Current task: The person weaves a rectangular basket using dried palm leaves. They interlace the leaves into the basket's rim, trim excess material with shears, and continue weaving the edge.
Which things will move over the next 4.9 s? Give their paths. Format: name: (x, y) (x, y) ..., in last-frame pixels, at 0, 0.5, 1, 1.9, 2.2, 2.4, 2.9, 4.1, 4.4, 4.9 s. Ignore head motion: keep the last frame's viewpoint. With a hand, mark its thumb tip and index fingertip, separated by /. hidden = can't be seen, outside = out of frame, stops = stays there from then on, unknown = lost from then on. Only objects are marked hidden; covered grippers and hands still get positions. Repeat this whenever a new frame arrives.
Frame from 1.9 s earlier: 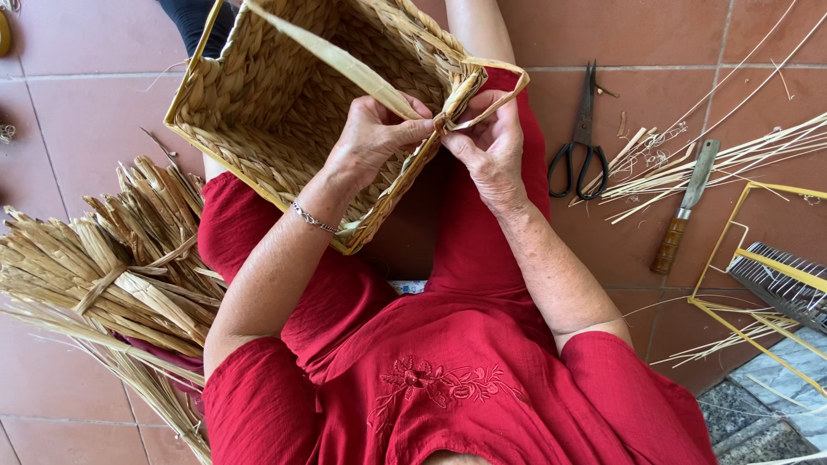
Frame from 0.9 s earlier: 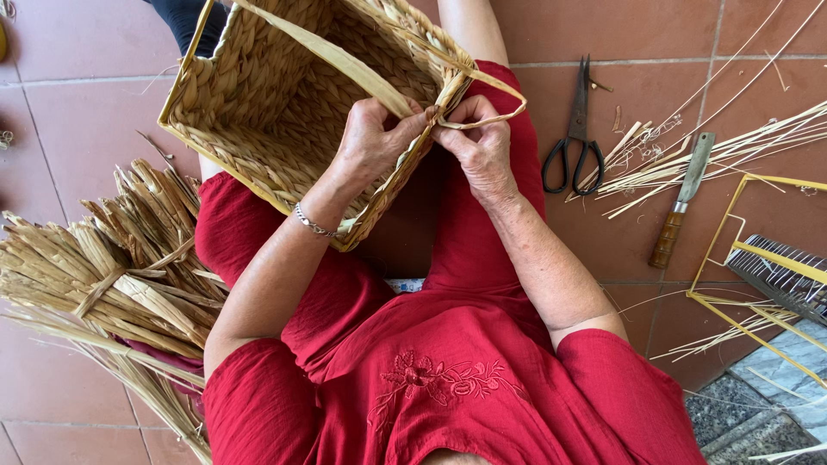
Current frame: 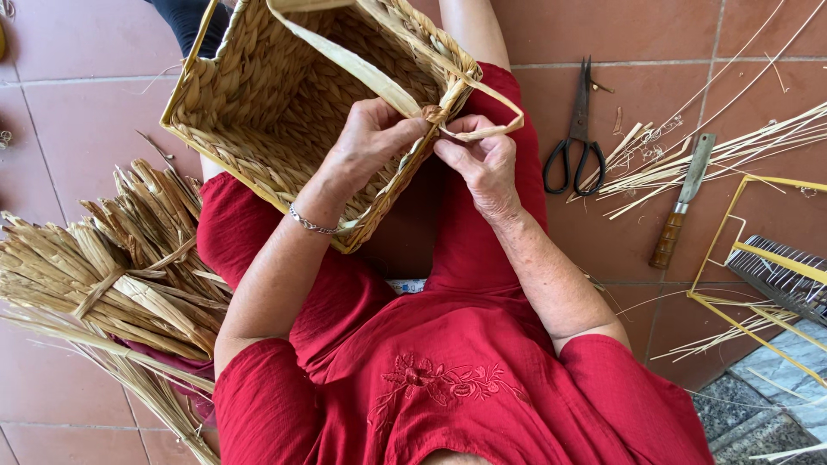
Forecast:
long dried palm leaf strip: (362, 70) (363, 64) (339, 81) (514, 204) (550, 244) (547, 231) (447, 156) (421, 197) (384, 176) (387, 210)
left hand: (424, 119)/(430, 119) (420, 108)/(422, 108) (436, 124)/(432, 117) (437, 131)/(436, 112) (425, 132)/(429, 113) (425, 133)/(428, 118) (426, 133)/(419, 126) (408, 107)/(409, 127) (308, 92)/(320, 94) (344, 164)/(341, 159)
right hand: (442, 143)/(444, 132) (437, 141)/(442, 138) (468, 157)/(467, 158) (618, 290)/(626, 293) (654, 340)/(675, 345) (640, 333)/(660, 317) (451, 167)/(468, 167) (456, 211)/(428, 213) (438, 182)/(425, 180) (417, 162)/(407, 135)

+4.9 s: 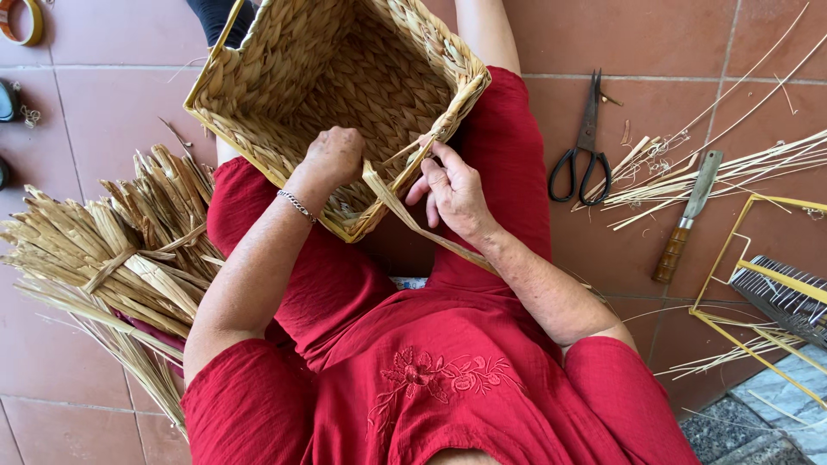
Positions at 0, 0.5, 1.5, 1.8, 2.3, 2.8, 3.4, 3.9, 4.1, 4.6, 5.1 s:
long dried palm leaf strip: (394, 207) (312, 90) (460, 232) (496, 206) (533, 252) (417, 216) (328, 162) (338, 118) (328, 92) (460, 203) (424, 283)
left hand: (355, 161)/(353, 156) (255, 53)/(280, 70) (431, 145)/(432, 130) (432, 141)/(442, 113) (450, 155)/(442, 129) (414, 108)/(409, 117) (394, 162)/(388, 155) (337, 47)/(348, 82) (196, 34)/(268, 57) (435, 181)/(429, 124) (444, 162)/(429, 143)
right hand: (426, 160)/(418, 134) (453, 158)/(447, 171) (501, 220)/(508, 249) (533, 263)/(534, 278) (641, 448)/(588, 387) (465, 318)/(400, 252) (438, 175)/(432, 151) (439, 180)/(445, 185) (447, 181)/(452, 188) (481, 252)/(488, 255) (431, 432)/(435, 397)

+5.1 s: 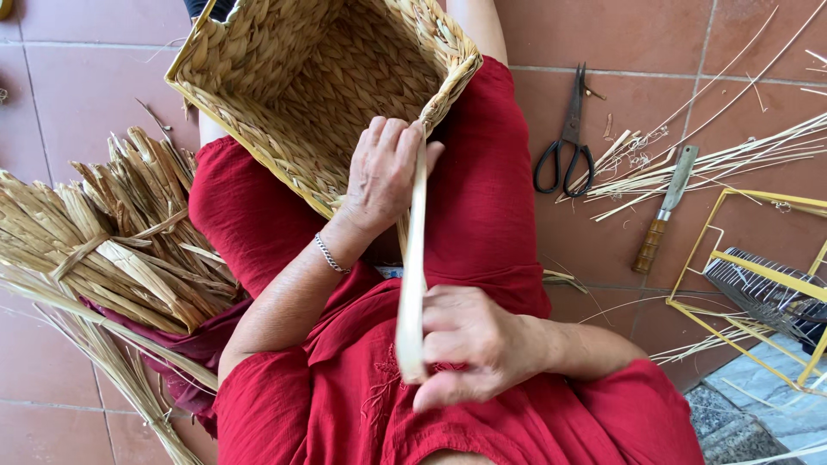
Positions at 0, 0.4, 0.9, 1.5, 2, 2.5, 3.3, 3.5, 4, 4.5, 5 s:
long dried palm leaf strip: (413, 265) (291, 137) (321, 137) (337, 125) (407, 180) (404, 295) (325, 186) (258, 113) (360, 127) (409, 279) (313, 163)
left hand: (433, 147)/(418, 127) (289, 87)/(286, 95) (297, 105)/(284, 103) (367, 155)/(362, 140) (399, 197)/(389, 150) (418, 187)/(406, 183) (377, 162)/(367, 156) (328, 87)/(321, 96) (265, 104)/(236, 66) (431, 205)/(421, 177) (295, 123)/(280, 132)
right hand: (421, 409)/(424, 375) (416, 156)/(404, 158) (406, 152)/(393, 141) (434, 202)/(438, 200) (444, 223)/(448, 233) (424, 454)/(439, 394) (417, 159)/(402, 141) (421, 164)/(414, 161) (431, 210)/(441, 213) (406, 421)/(429, 376) (424, 143)/(418, 151)

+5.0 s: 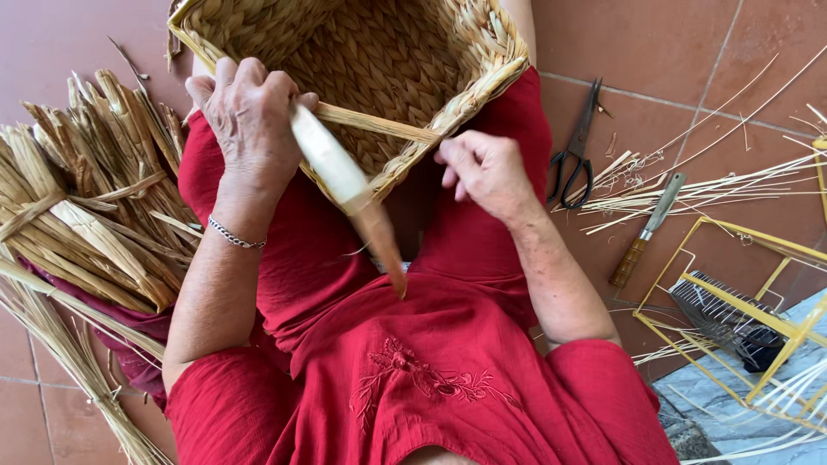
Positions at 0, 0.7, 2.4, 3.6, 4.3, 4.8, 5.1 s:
woven rectangular basket: (349, 59) (355, 67) (347, 58) (351, 74) (281, 76) (352, 72) (354, 74)
long dried palm leaf strip: (317, 142) (288, 85) (414, 56) (451, 223) (197, 98) (255, 108) (287, 120)
left hand: (303, 96)/(285, 104) outside (395, 133)/(384, 136) (405, 186)/(408, 160) (389, 143)/(378, 148) (402, 139)/(387, 141) (397, 179)/(388, 163)
right hand: (443, 139)/(434, 146) (425, 167)/(421, 163) unknown

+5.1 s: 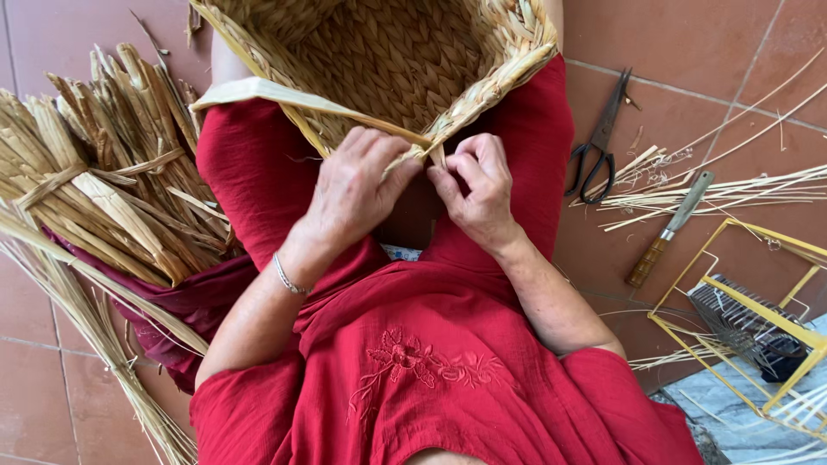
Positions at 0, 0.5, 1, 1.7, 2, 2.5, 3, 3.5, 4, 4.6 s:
woven rectangular basket: (373, 54) (374, 46) (370, 12) outside outside outside outside stops
long dried palm leaf strip: (304, 99) (294, 118) (447, 85) (375, 205) (345, 148) (254, 33) outside outside outside outside
left hand: (413, 165)/(404, 148) (414, 152)/(407, 141) (392, 41)/(384, 39) (411, 44)/(402, 34) (360, 14)/(355, 36) outside outside outside (426, 65)/(417, 7) (426, 51)/(425, 14)
right hand: (430, 170)/(443, 166) (426, 199)/(451, 195) (459, 189)/(499, 190) (408, 328)/(410, 285) (450, 19)/outside (421, 22)/outside (444, 30)/outside (445, 26)/(410, 33) (440, 19)/(457, 20) (447, 106)/(480, 126)

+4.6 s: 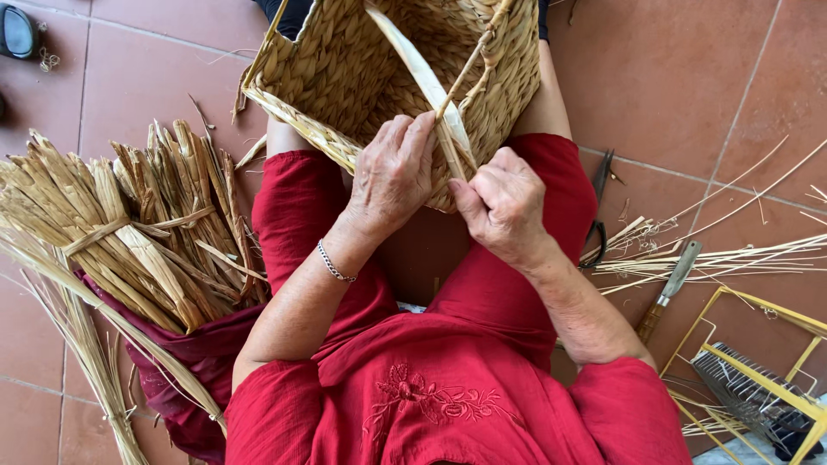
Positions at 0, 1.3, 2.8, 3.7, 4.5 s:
long dried palm leaf strip: (433, 90) (220, 203) (294, 96) (335, 93) (307, 127)
left hand: (432, 137)/(432, 110) (192, 100)/(215, 103) (367, 99)/(364, 103) (424, 142)/(413, 132) (418, 142)/(423, 115)
right hand: (449, 181)/(477, 198) (432, 141)/(450, 125) (433, 148)/(451, 139) (432, 152)/(442, 141) (427, 157)/(434, 153)

